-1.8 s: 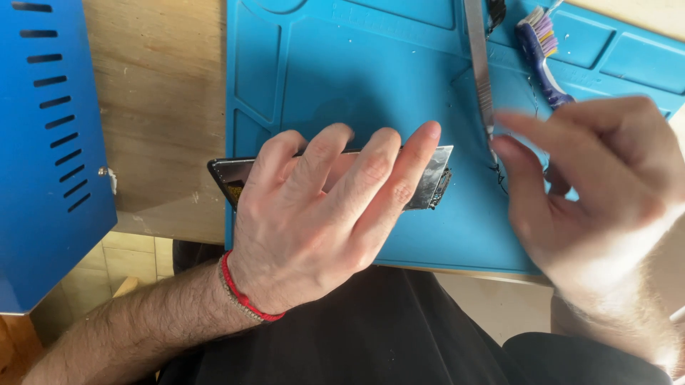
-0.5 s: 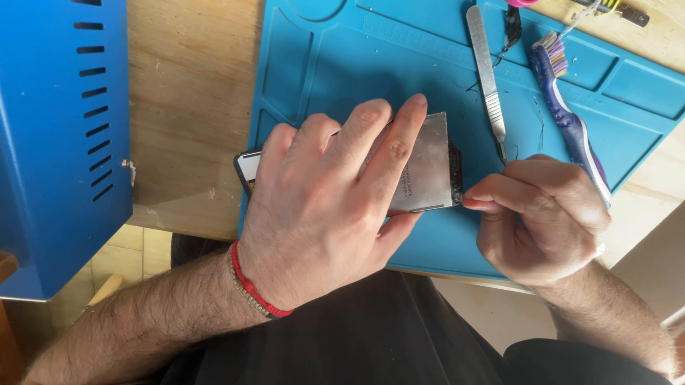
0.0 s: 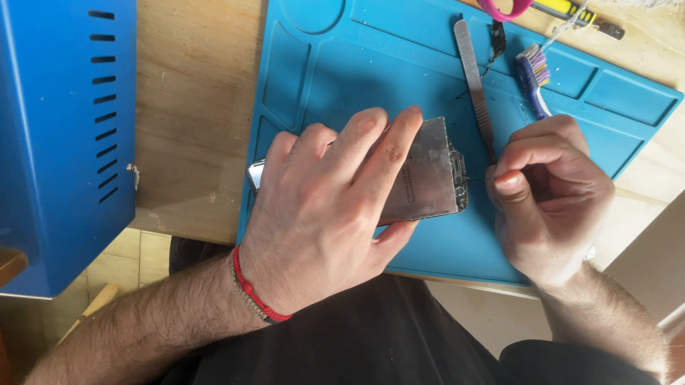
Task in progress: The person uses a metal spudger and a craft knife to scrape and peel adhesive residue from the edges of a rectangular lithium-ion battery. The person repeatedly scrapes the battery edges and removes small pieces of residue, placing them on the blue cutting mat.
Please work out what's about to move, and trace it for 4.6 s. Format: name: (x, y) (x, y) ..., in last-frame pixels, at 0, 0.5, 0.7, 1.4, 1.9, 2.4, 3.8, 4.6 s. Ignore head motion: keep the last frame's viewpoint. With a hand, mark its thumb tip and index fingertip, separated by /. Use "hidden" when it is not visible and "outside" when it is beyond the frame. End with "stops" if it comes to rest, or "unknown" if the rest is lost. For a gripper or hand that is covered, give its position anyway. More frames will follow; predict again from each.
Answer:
silver rectangular panel (battery): (364, 176) (362, 186) (356, 180) (361, 167) (354, 193) (378, 195) (386, 188) (381, 186)
tangled black adhesive strand: (476, 179) (497, 194) hidden hidden hidden hidden hidden hidden
left hand: (401, 210)/(411, 110) (401, 151)/(449, 140) (407, 139)/(438, 128) (375, 186)/(392, 112) (390, 178)/(433, 139) (386, 217)/(417, 155) (406, 206)/(418, 148) (390, 201)/(422, 144)
right hand: (499, 170)/(498, 173) (492, 216)/(492, 160) (457, 184)/(468, 203) (510, 137)/(481, 165) (480, 185)/(464, 199) (456, 187)/(453, 202) (465, 176)/(450, 190) (455, 234)/(471, 196)

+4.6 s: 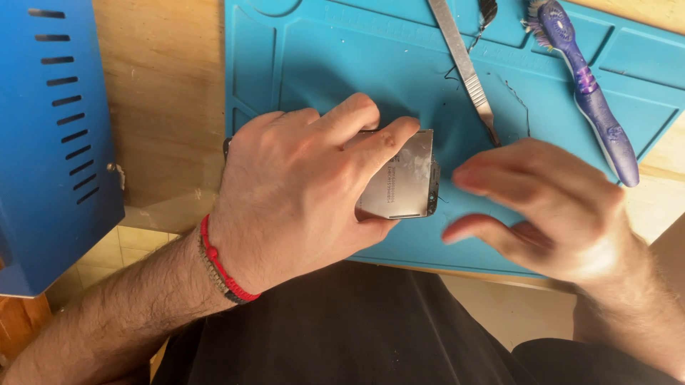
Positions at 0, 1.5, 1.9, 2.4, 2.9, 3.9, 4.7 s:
silver rectangular panel (battery): (364, 176) (364, 173) (362, 173) (358, 169) (363, 170) (353, 191) (358, 191)
left hand: (377, 192)/(404, 129) (374, 190)/(399, 129) (372, 188)/(401, 129) (366, 186)/(395, 126) (364, 189)/(400, 125) (363, 211)/(395, 136) (376, 207)/(402, 136)
right hand: (447, 226)/(463, 183) (451, 181)/(437, 193) (452, 162)/(443, 177) (443, 200)/(439, 209) (452, 203)/(451, 189) (515, 156)/(486, 162) (459, 118)/(497, 106)

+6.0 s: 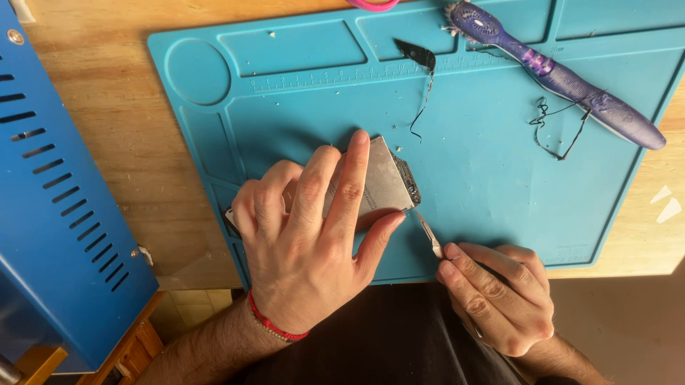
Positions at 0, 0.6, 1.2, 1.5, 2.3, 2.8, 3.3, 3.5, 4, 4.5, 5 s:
metal craft knife: (444, 262) (446, 252) (447, 251) (447, 245) (445, 261) (470, 250) (466, 232) (468, 232) (466, 229) (469, 222) (477, 197)
left hand: (402, 212)/(358, 137) (412, 210)/(355, 142) (411, 210)/(357, 144) (410, 208)/(357, 143) (409, 212)/(354, 146) (407, 215)/(350, 146) (417, 209)/(359, 143) (418, 206)/(360, 145) (420, 206)/(359, 144) (417, 208)/(360, 146) (414, 210)/(358, 147)
right hand: (451, 265)/(446, 267) (454, 260)/(443, 254) (453, 253)/(443, 245) (462, 258)/(438, 240) (448, 240)/(450, 251) (484, 237)/(464, 252) (473, 219)/(466, 231) (472, 216)/(466, 228) (470, 212)/(462, 223) (456, 206)/(464, 213) (462, 195)/(474, 193)

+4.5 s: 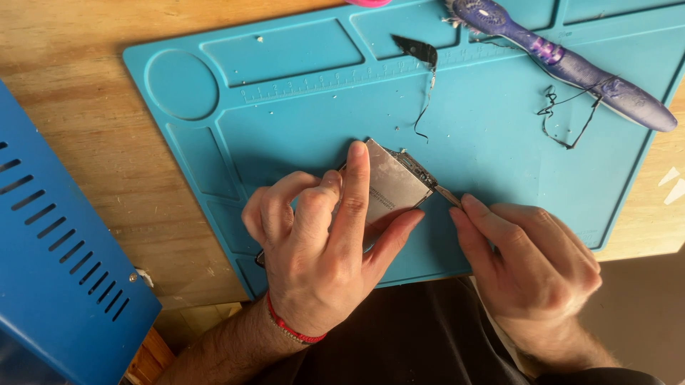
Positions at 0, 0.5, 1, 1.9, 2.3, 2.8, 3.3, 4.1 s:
silver rectangular panel (battery): (347, 210) (340, 214) (339, 213) (336, 212) (339, 207) (338, 213) (325, 220) (301, 221)
metal craft knife: (476, 218) (483, 192) (483, 197) (471, 220) (472, 224) (518, 208) (495, 171) (495, 171)
left hand: (421, 208)/(359, 150) (419, 211)/(356, 151) (420, 209)/(354, 149) (416, 208)/(353, 149) (421, 206)/(358, 149) (422, 208)/(359, 154) (412, 215)/(357, 155) (396, 209)/(352, 156)
right hand: (461, 202)/(469, 209) (466, 190)/(479, 187) (467, 190)/(478, 185) (461, 205)/(466, 209) (460, 203)/(462, 212) (500, 181)/(502, 179) (446, 178)/(431, 186) (471, 139)/(468, 156)

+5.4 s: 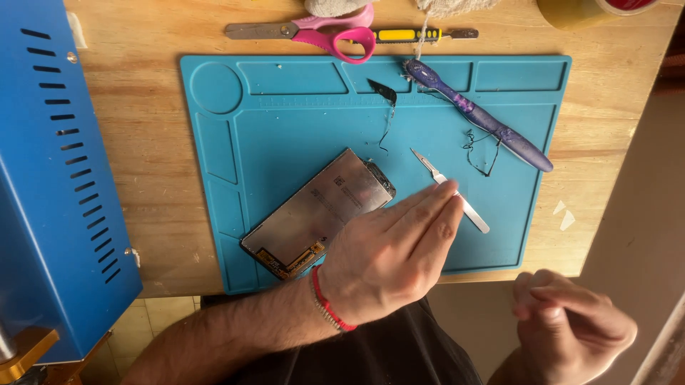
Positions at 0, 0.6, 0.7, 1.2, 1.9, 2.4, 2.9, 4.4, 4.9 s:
silver rectangular panel (battery): (318, 215) (318, 215) (318, 215) (318, 215) (317, 213) (314, 219) (316, 217) (324, 198) (323, 199)
metal craft knife: (449, 189) (449, 189) (449, 189) (449, 189) hidden hidden (444, 185) (436, 217) (436, 219)
left hand: (447, 222)/(461, 202) (339, 134)/(368, 82) (356, 148)/(356, 109) (387, 217)/(346, 149) (367, 211)/(370, 168) (364, 209)/(366, 165) (364, 210)/(367, 164) (370, 206)/(383, 184) (369, 205)/(383, 185)
right hand: (533, 300)/(522, 293) (396, 251)/(400, 226) (406, 235)/(395, 237) (427, 171)/(425, 179) (403, 154)/(395, 178) (422, 160)/(404, 182) (448, 189)/(457, 185) (456, 220)/(431, 206) (459, 224)/(430, 207)

